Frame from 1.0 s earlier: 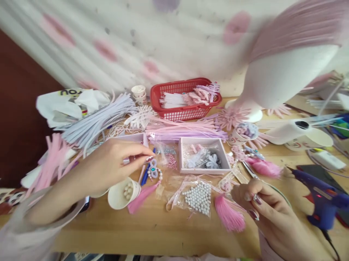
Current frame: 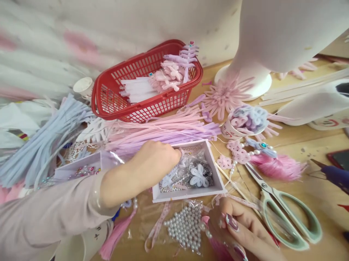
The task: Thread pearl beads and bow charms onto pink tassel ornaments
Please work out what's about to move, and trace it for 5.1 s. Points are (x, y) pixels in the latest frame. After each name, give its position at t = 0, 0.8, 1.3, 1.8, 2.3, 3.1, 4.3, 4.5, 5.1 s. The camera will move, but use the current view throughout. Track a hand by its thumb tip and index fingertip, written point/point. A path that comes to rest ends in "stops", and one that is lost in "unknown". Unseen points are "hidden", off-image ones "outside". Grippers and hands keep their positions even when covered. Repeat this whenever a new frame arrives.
pink tassel with cord: (218, 246) outside outside outside outside outside hidden hidden hidden
white pearl bead: hidden hidden outside outside (146, 246) outside (155, 252) (156, 252) (158, 255)
left hand: (165, 155)/(168, 163) (169, 154)/(172, 164) outside outside/(152, 246) (145, 256)/(147, 236) outside/(148, 257) outside/(156, 238) outside/(157, 239) outside/(155, 242)
right hand: (224, 214)/(225, 234) (278, 254)/(263, 254) outside outside outside outside outside outside outside

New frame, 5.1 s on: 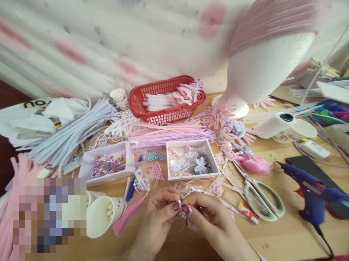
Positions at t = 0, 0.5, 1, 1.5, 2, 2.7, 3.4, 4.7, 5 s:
pink tassel with cord: hidden hidden (205, 212) (204, 212) (232, 220) (222, 226) (220, 229) hidden hidden
thin metal wire: hidden hidden hidden hidden hidden hidden (266, 254) (243, 231) (244, 231)
white pearl bead: (179, 202) (179, 201) (179, 199) (179, 198) hidden hidden (176, 212) (176, 202) (177, 204)
left hand: (180, 204)/(175, 198) (181, 201)/(174, 194) (179, 199)/(170, 182) (179, 200)/(171, 184) (176, 203)/(172, 197) (175, 211)/(172, 205) (175, 211)/(171, 204) (179, 201)/(177, 198) (180, 204)/(180, 203)
right hand: (181, 208)/(183, 221) (184, 206)/(173, 205) (186, 204)/(177, 204) (188, 203)/(179, 203) (185, 207)/(178, 206) (241, 177)/(238, 184) (248, 179)/(242, 170) (201, 197)/(193, 227) (200, 196)/(195, 228)

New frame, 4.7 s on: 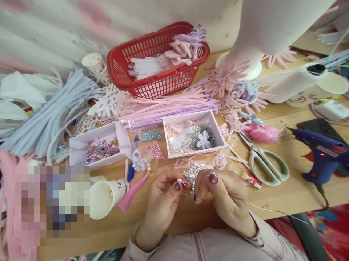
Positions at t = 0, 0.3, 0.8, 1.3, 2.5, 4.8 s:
pink tassel with cord: hidden hidden hidden (231, 199) (228, 204) (237, 215)
thin metal wire: (259, 207) (260, 207) (260, 199) hidden hidden hidden
white pearl bead: (179, 181) (181, 183) (178, 186) (175, 190) (167, 194) (195, 213)
left hand: (183, 181)/(180, 177) (184, 183)/(183, 181) (185, 188)/(187, 188) (175, 191)/(169, 189) (168, 198)/(161, 189) (187, 215)/(186, 224)
right hand: (207, 175)/(200, 204) (206, 174)/(201, 204) (201, 173)/(200, 208) (284, 138)/(270, 134) (235, 156)/(233, 162) unknown

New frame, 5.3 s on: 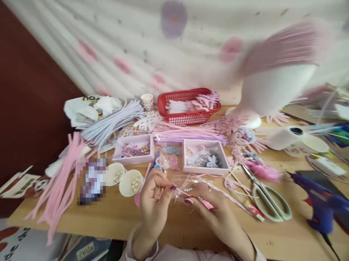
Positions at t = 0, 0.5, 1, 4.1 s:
pink tassel with cord: (206, 204) (204, 203) (219, 206) hidden
left hand: (174, 182)/(171, 192) (164, 180)/(163, 193) (157, 192)/(159, 202) (195, 147)/(195, 148)
right hand: (187, 198)/(182, 203) (195, 197)/(190, 191) (211, 198)/(207, 195) unknown

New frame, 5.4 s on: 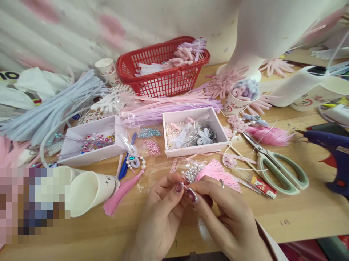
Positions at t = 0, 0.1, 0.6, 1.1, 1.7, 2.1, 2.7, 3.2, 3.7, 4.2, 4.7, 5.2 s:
pink tassel with cord: (218, 174) (219, 174) (219, 173) (222, 173) (224, 174) (225, 172) (223, 171) (222, 172) (222, 172) (219, 179) (199, 218) (201, 218)
left hand: (185, 184)/(182, 181) (186, 185)/(182, 181) (186, 187)/(181, 181) (183, 187)/(178, 182) (189, 193)/(184, 190) (188, 192)/(182, 189) (189, 192)/(184, 190) (191, 192)/(184, 190) (185, 192)/(189, 194) (179, 193)/(189, 203) (136, 186)/(150, 196) (95, 188)/(116, 184)
right hand: (193, 197)/(183, 198) (192, 196)/(182, 197) (194, 196)/(184, 199) (194, 197)/(183, 195) (199, 197)/(186, 201) (199, 196)/(190, 199) (198, 195)/(189, 198) (198, 197)/(189, 199) (199, 198)/(189, 201) (191, 202)/(185, 208) (187, 207)/(183, 212) (185, 202)/(179, 192)

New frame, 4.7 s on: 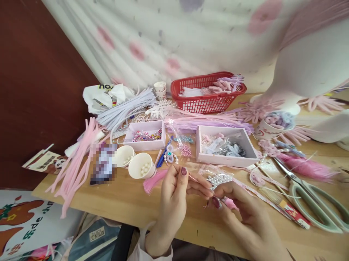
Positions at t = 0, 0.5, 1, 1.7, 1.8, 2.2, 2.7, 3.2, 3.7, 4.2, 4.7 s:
pink tassel with cord: (229, 203) (230, 204) (263, 200) (284, 214) (289, 213) (253, 213) (216, 213) (237, 180) (248, 174) (300, 209) hidden
left hand: (188, 166)/(191, 178) (164, 159)/(170, 163) (175, 163)/(179, 168) (212, 191)/(216, 199) (210, 189)/(213, 199) (228, 209)/(226, 184) (213, 197)/(222, 197) (200, 166)/(209, 167) (204, 140)/(206, 144) (191, 174)/(199, 175) (200, 168)/(208, 168)
right hand: (217, 198)/(212, 202) (214, 195)/(208, 188) (256, 199)/(244, 189) (225, 202)/(221, 206) (230, 200)/(226, 205) (242, 186)/(237, 188) (256, 164)/(253, 177) (292, 145)/(298, 164) (337, 150)/(341, 165) (270, 175)/(263, 186) (245, 173)/(240, 187)

